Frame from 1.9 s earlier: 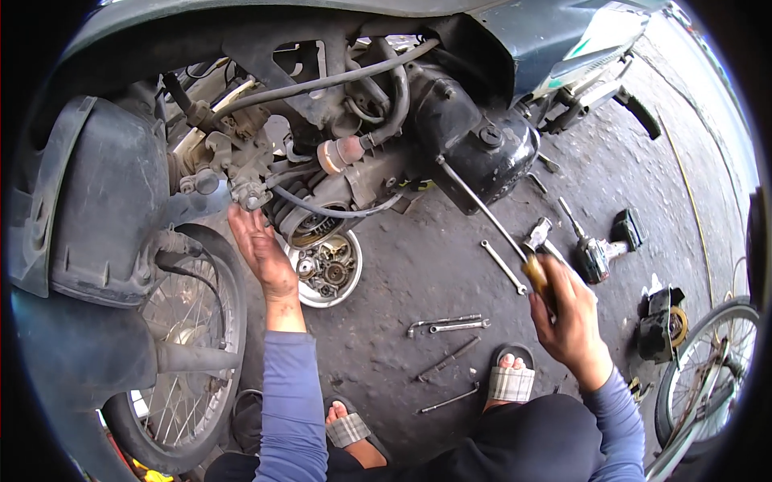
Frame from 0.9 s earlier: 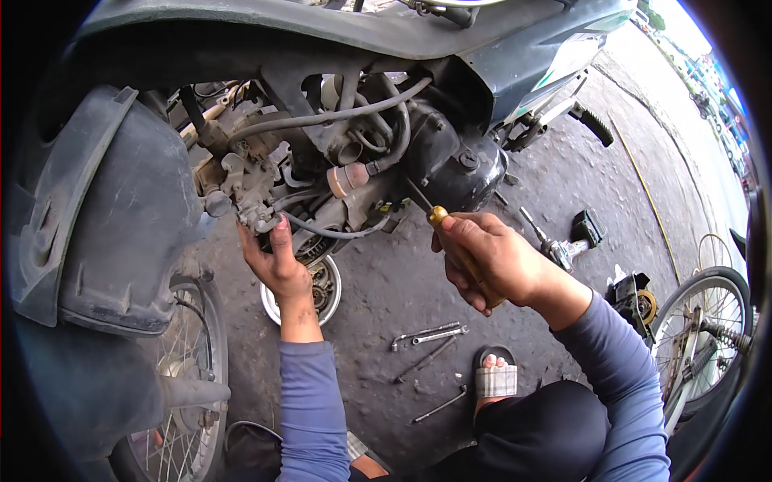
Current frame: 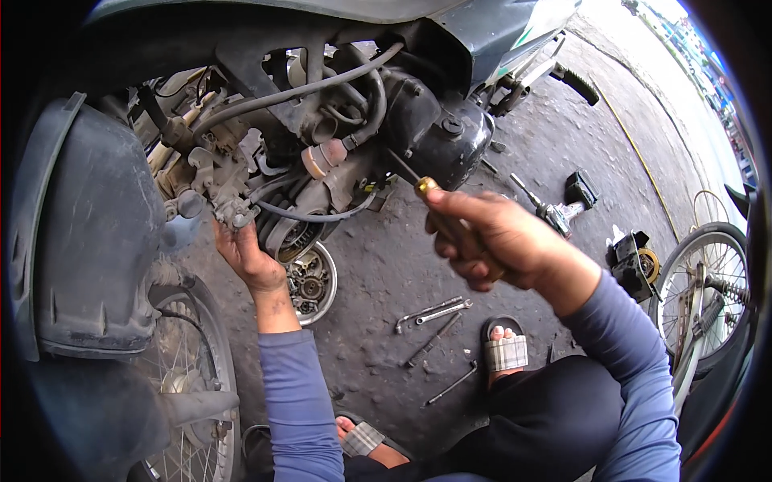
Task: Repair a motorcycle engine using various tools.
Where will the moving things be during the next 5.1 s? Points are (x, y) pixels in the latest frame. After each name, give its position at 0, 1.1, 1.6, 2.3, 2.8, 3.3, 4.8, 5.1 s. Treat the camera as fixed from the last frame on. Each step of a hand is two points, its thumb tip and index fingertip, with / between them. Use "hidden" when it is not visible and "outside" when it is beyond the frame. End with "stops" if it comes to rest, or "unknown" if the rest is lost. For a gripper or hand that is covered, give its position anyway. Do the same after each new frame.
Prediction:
yellow-handled screwdriver: (429, 193) (441, 145) (442, 187) (504, 252) stops
steel hammer: (521, 227) (521, 227) (524, 229) (526, 230) (411, 264) (369, 276) (362, 272) (360, 276)
left hand: (241, 215)/(232, 183) (246, 214)/(237, 180) (247, 218)/(202, 188) (298, 225)/(240, 189) (286, 248)/(254, 241) (261, 240)/(214, 186) stops
right hand: (436, 191)/(439, 233) (472, 180)/(478, 154) (461, 220)/(469, 204) (522, 235)/(527, 222) (386, 249)/(398, 257) (343, 256)/(349, 272) (338, 268)/(342, 281) (337, 270)/(339, 283)

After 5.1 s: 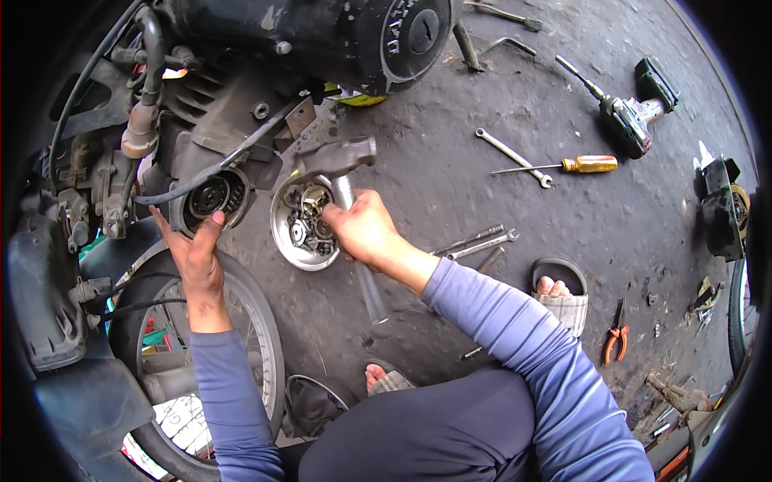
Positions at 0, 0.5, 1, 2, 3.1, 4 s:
steel hammer: (351, 217) (355, 212) (354, 215) (336, 204) (303, 167) (419, 165)
left hand: (216, 212)/(167, 177) (222, 213)/(168, 185) (224, 211)/(171, 181) (230, 214)/(192, 179) (236, 211)/(203, 173) (222, 218)/(173, 187)
right hand: (327, 212)/(335, 227) (332, 209)/(342, 222) (343, 218)/(350, 222) (312, 217)/(307, 196) (303, 171)/(301, 149) (387, 137)/(399, 149)

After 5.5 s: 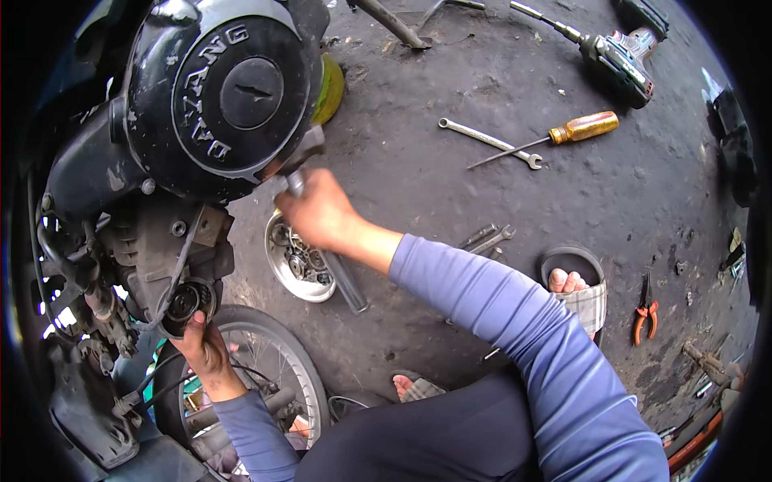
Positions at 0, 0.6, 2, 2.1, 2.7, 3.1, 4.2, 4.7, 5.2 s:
steel hammer: (316, 219) (313, 215) (315, 267) (316, 263) (320, 263) (310, 265) (316, 266) (316, 265) (311, 273)
left hand: (197, 316)/(174, 290) (200, 314)/(178, 288) (206, 311)/(181, 285) (205, 312)/(181, 286) (206, 312)/(184, 287) (207, 311)/(183, 287) (210, 308)/(185, 287) (212, 312)/(177, 287) (208, 322)/(167, 285)
right hand: (281, 196)/(288, 199) (284, 196)/(285, 192) (294, 260)/(294, 254) (294, 259)/(294, 254) (298, 253)/(305, 257) (296, 250)/(299, 255) (298, 255)/(296, 251) (298, 255)/(303, 261) (297, 263)/(300, 259)

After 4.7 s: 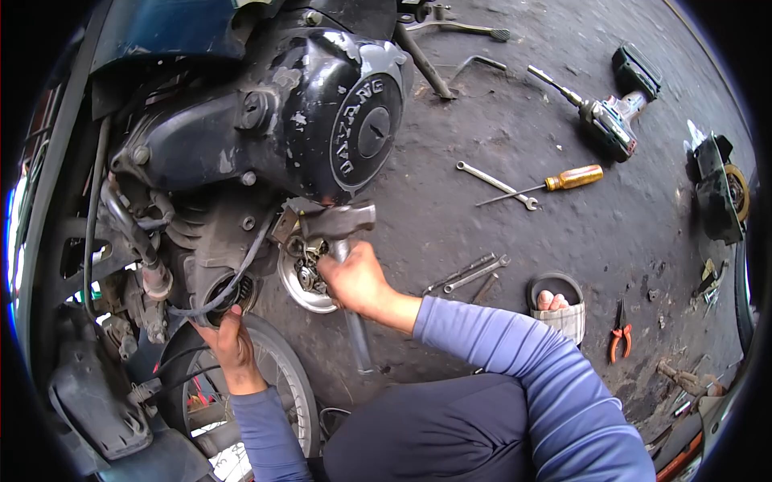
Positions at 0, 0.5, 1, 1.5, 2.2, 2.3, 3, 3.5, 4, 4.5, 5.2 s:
steel hammer: (346, 275) (340, 281) (341, 285) (350, 282) (348, 276) (344, 289) (441, 325) (441, 325) (416, 253) (357, 254) (363, 247)
left hand: (234, 309)/(199, 280) (232, 318)/(187, 277) (230, 314)/(181, 283) (229, 312)/(181, 278) (230, 315)/(179, 279) (231, 314)/(181, 277) (237, 310)/(192, 277) (234, 304)/(191, 274) (229, 311)/(186, 274) (229, 319)/(197, 286) (231, 321)/(192, 286)
right hand: (327, 265)/(329, 271) (325, 272)/(326, 269) (323, 269)/(325, 270) (326, 272)/(324, 266) (325, 277)/(327, 272) (327, 277)/(330, 275) (471, 274)/(475, 260) (508, 288)/(514, 260) (396, 251)/(405, 239) (334, 227)/(341, 212) (343, 231)/(349, 219)

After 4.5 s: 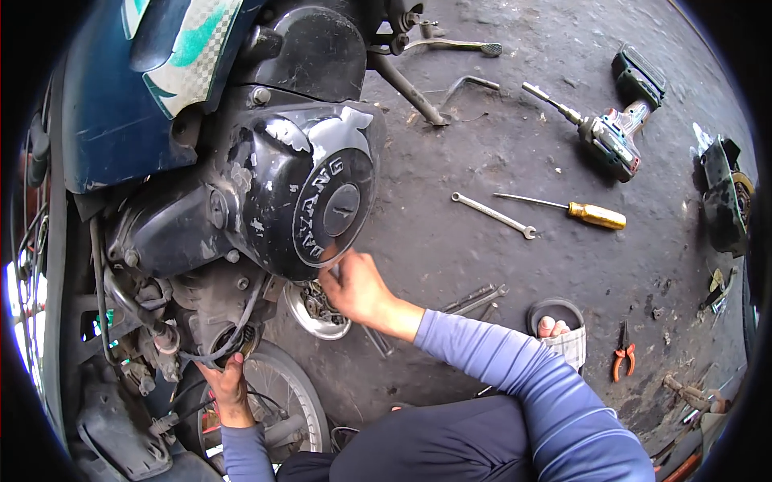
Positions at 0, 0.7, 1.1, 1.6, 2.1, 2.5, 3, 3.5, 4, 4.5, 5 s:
steel hammer: (350, 295) (357, 286) (360, 283) (353, 286) (560, 274) (607, 313) (518, 230) (446, 214) (439, 215) (444, 218) (436, 218)
dark metal punch rod: (489, 312) (489, 312) (489, 312) (489, 312) (489, 312) (483, 316) (393, 178) (378, 167) (380, 160) (378, 162) hidden
left hand: (235, 355)/(204, 324) (237, 357)/(200, 325) (235, 356)/(197, 325) (237, 357)/(197, 327) (419, 347)/(413, 335) (479, 336)/(469, 334) (355, 201)/(365, 193) (335, 196)/(352, 187) (337, 194)/(345, 181) (332, 198)/(341, 184) (330, 194)/(335, 183)
right hand: (328, 268)/(334, 251) (338, 269)/(344, 256) (338, 261)/(344, 248) (334, 268)/(341, 258) (543, 254)/(549, 255) (600, 297)/(605, 306) (494, 211)/(504, 213) (422, 193)/(433, 195) (423, 194)/(428, 194) (421, 197)/(428, 195) (417, 198)/(425, 197)

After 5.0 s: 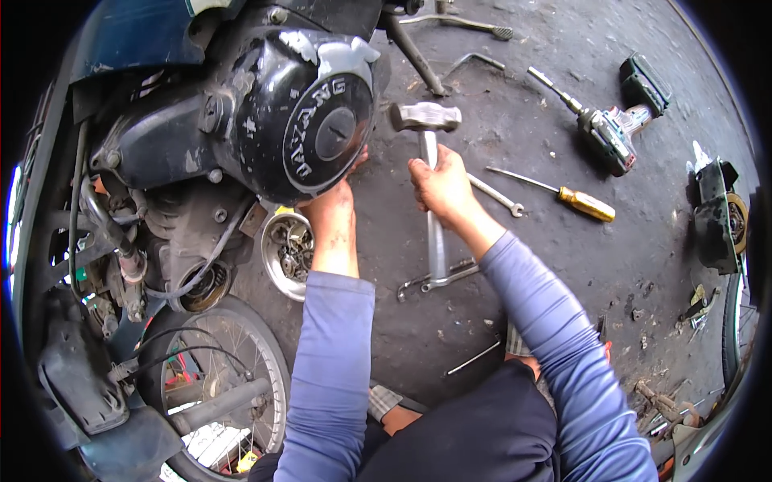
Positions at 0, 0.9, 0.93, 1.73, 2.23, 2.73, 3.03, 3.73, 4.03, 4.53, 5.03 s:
steel hammer: (431, 178) (437, 166) (435, 166) (589, 249) (570, 264) (533, 259) (480, 204) (434, 168) (431, 161) (435, 164) (434, 168)
dark metal punch rod: hidden hidden hidden (406, 229) (387, 206) (385, 160) (383, 131) (384, 117) stops
left hand: (327, 142)/(333, 133) (339, 144)/(333, 135) (336, 144)/(330, 135) (423, 220)/(420, 216) (410, 199)/(403, 187) (369, 145)/(355, 130) (343, 142)/(333, 131) (328, 132)/(321, 120) (327, 134)/(323, 122) (327, 134)/(320, 124) (324, 137)/(314, 127)
right hand: (413, 159)/(421, 160) (420, 146)/(422, 149) (417, 151)/(421, 152) (571, 252)/(586, 253) (552, 259)/(560, 264) (513, 229)/(526, 238) (460, 179)/(468, 184) (410, 141)/(418, 147) (415, 136)/(423, 141) (419, 135)/(425, 140) (424, 137)/(433, 142)

